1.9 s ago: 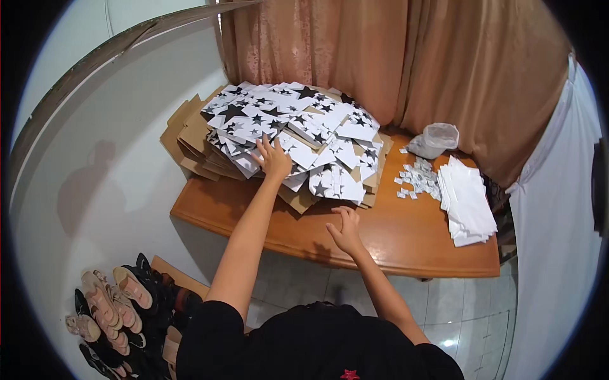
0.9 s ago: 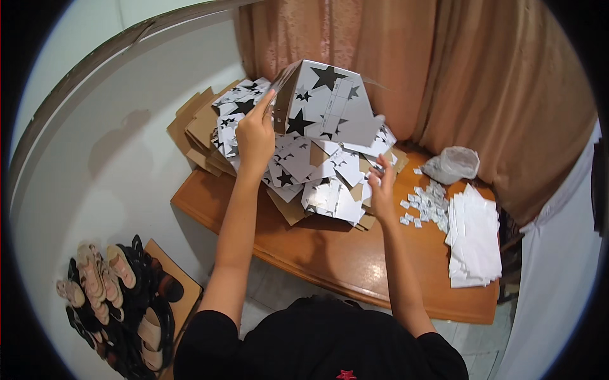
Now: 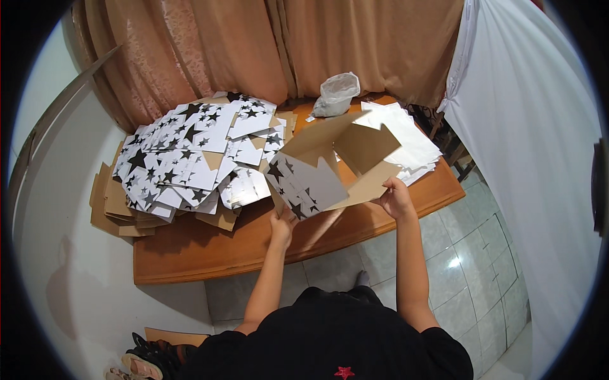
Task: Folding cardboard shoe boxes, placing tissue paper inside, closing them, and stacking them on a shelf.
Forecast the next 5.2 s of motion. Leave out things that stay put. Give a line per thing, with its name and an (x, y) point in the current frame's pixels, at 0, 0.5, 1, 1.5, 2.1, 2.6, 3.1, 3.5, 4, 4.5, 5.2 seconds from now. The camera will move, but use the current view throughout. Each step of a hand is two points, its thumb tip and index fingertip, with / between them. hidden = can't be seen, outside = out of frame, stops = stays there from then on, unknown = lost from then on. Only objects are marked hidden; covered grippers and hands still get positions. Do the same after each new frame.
star-patterned cardboard shoe box: (331, 169) (333, 164) (350, 173) (353, 180) (341, 190) (342, 190) (341, 191) (339, 188) (340, 191) (342, 198) (339, 200)
left hand: (286, 202)/(288, 198) (269, 174)/(280, 164) (320, 208)/(304, 193) (304, 201)/(300, 197) (281, 211)/(274, 205) (298, 208)/(294, 203) (318, 215)/(295, 196) (304, 221)/(296, 204) (315, 219)/(293, 193) (351, 230)/(323, 197) unknown
right hand: (383, 181)/(372, 175) (368, 205)/(366, 184) (367, 214)/(368, 196) (401, 170)/(405, 156) (397, 177)/(400, 159) (394, 184)/(393, 177) (378, 183)/(382, 163) (378, 183)/(377, 151) (379, 195)/(371, 177) (398, 180)/(401, 182) (367, 194)/(368, 175)

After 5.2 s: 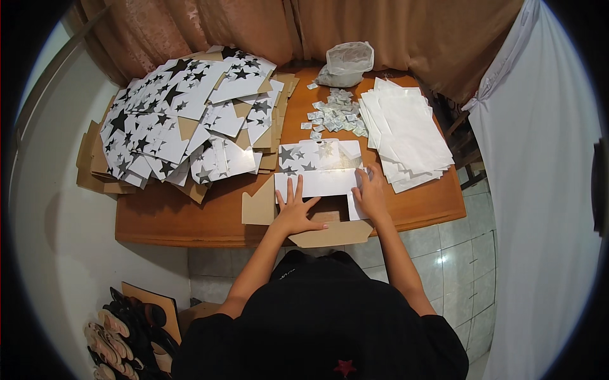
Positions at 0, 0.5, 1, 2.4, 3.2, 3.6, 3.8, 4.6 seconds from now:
star-patterned cardboard shoe box: (321, 190) (320, 190) (318, 187) (319, 192) (323, 190) (322, 189) (321, 189) (311, 150)
right hand: (355, 190)/(361, 169) (354, 193)/(359, 171) (348, 195)/(361, 167) (344, 192)/(361, 165) (364, 179)/(367, 163) (349, 193)/(364, 166) (349, 193)/(364, 167) (368, 161)/(386, 150)

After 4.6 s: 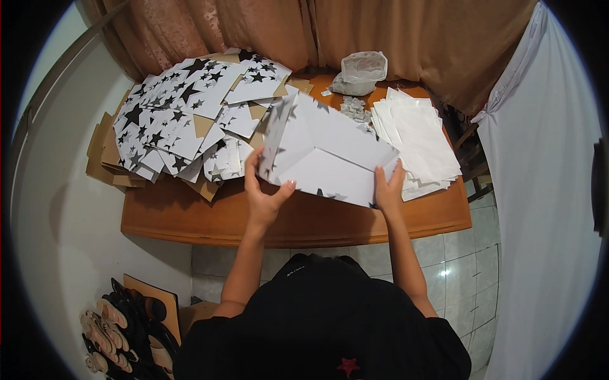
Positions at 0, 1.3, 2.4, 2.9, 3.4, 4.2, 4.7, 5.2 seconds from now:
star-patterned cardboard shoe box: (325, 152) (330, 173) stops
white tissue paper sheet: (420, 138) (420, 138) (422, 144) (361, 136) (323, 172) (330, 175) (330, 173) (331, 170)
small silica gel packet: hidden hidden hidden hidden hidden hidden (371, 135) (366, 147)
left hand: (296, 186)/(269, 147) (323, 182)/(318, 158) (399, 171)/(406, 152) (328, 156)/(330, 151) (278, 196)/(288, 191) (343, 174)/(339, 159) unknown
right hand: (377, 168)/(395, 158) (380, 180)/(381, 176) (408, 172)/(411, 168) (380, 191)/(378, 179) (340, 220)/(339, 216) (375, 146)/(376, 142) (366, 144)/(368, 141) (362, 155)/(363, 145)

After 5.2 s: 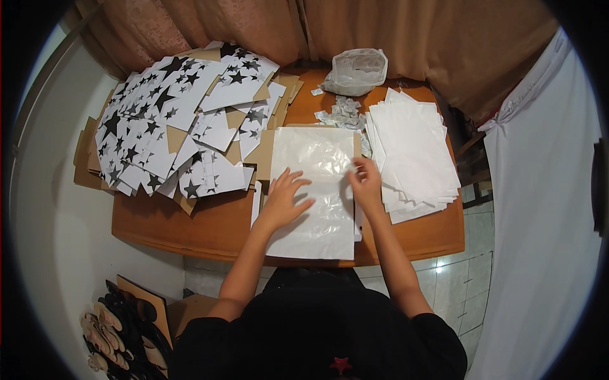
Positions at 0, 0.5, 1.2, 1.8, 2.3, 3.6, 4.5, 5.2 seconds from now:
star-patterned cardboard shoe box: (309, 190) (309, 190) (309, 190) (309, 190) (309, 190) (309, 190) (298, 213) (302, 210)
white tissue paper sheet: (312, 193) (311, 186) (316, 184) (311, 199) (310, 211) (314, 203) hidden hidden
small silica gel packet: (355, 168) (309, 205) (309, 202) (309, 202) hidden hidden hidden hidden
left hand: (313, 206)/(311, 185) (289, 237)/(295, 225) (301, 196)/(300, 182) (283, 178)/(283, 170) (282, 221)/(283, 219) (300, 223)/(304, 209) (259, 231)/(248, 216) (310, 244)/(305, 226)
right hand: (350, 174)/(353, 162) (312, 209)/(311, 204) (341, 165)/(350, 143) (343, 189)/(340, 184) (341, 224)/(334, 222) (324, 210)/(322, 199) (350, 215)/(358, 212) (336, 219)/(345, 207)

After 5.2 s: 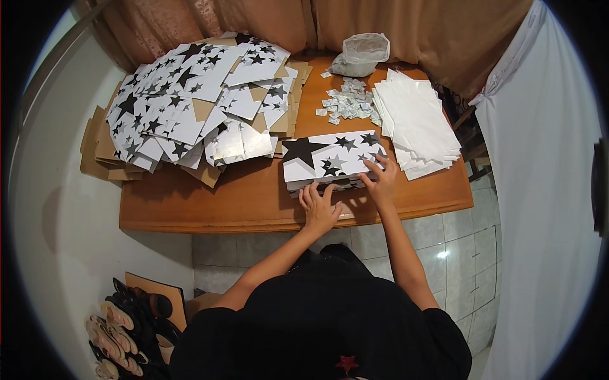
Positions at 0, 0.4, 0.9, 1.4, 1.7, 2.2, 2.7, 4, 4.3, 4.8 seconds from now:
star-patterned cardboard shoe box: (333, 161) (332, 160) (331, 160) (331, 160) (331, 160) (332, 162) (319, 184) outside outside outside
left hand: (337, 203)/(331, 185) (328, 207)/(331, 192) (323, 192)/(320, 178) (333, 185)/(325, 178) (332, 183)/(327, 177) (332, 185)/(327, 181) (301, 203)/(284, 201) outside outside outside
right hand: (359, 176)/(366, 162) (357, 178)/(361, 166) (357, 181)/(359, 168) (341, 182)/(344, 175) (338, 180)/(343, 172) (337, 189)/(348, 176) (357, 177)/(357, 162) outside outside outside

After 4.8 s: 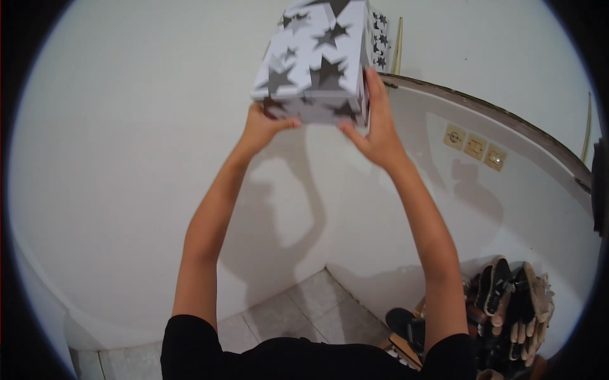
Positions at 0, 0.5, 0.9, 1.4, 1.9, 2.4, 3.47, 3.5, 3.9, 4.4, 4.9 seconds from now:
star-patterned cardboard shoe box: (316, 59) (312, 17) (320, 6) outside outside outside hidden hidden hidden hidden hidden
left hand: (298, 123)/(284, 100) (289, 14)/(273, 2) outside outside outside outside (411, 68)/(404, 47) (425, 88)/(422, 69) outside/(517, 375) unknown
right hand: (341, 124)/(370, 71) (330, 10)/outside outside outside outside outside (398, 104)/(407, 97) (407, 125)/(416, 114) outside unknown

